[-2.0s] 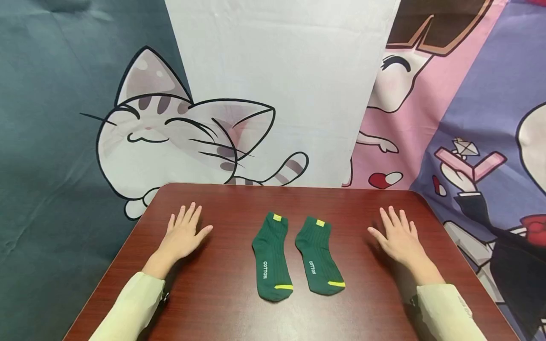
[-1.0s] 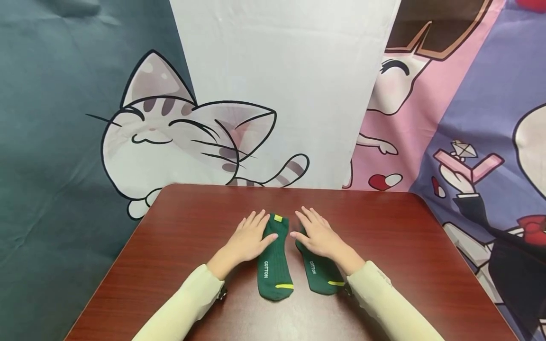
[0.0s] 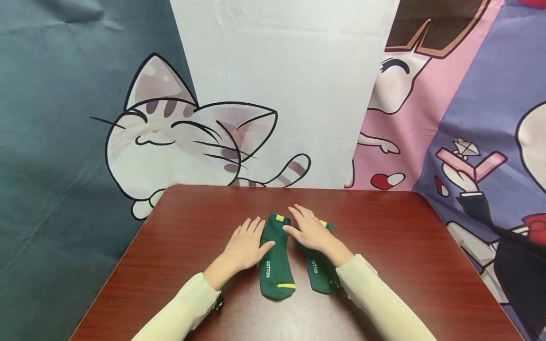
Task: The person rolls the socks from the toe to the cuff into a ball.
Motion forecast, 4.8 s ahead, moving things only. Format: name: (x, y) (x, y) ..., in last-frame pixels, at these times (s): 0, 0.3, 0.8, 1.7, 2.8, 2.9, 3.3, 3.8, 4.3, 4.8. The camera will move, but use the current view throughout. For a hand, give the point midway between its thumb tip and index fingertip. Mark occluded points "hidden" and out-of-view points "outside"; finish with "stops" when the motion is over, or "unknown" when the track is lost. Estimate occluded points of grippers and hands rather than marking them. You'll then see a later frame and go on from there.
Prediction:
green sock with yellow tag: (276, 258) (276, 258) (276, 258) (275, 256) (274, 256) (275, 256) (275, 251) (278, 247) (288, 245) (300, 245)
left hand: (268, 233) (265, 236) (262, 245) (260, 263) (265, 277) (265, 276) (265, 267) (267, 268) (278, 268) (294, 269)
right hand: (286, 218) (285, 217) (285, 217) (282, 219) (281, 223) (282, 223) (285, 218) (291, 213) (298, 210) (307, 209)

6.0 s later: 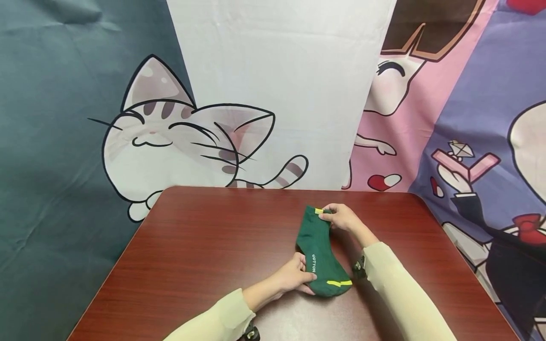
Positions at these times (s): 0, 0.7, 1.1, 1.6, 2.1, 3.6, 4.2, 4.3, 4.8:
green sock with yellow tag: (317, 250) (321, 252) (322, 253) (320, 251) (317, 249) (300, 245) stops
left hand: (312, 274) (321, 275) (320, 278) (324, 289) (323, 289) (300, 284) (302, 278) (301, 277) (298, 273)
right hand: (320, 216) (322, 218) (322, 220) (326, 221) (325, 231) (312, 282) (313, 282) (312, 283) (310, 275)

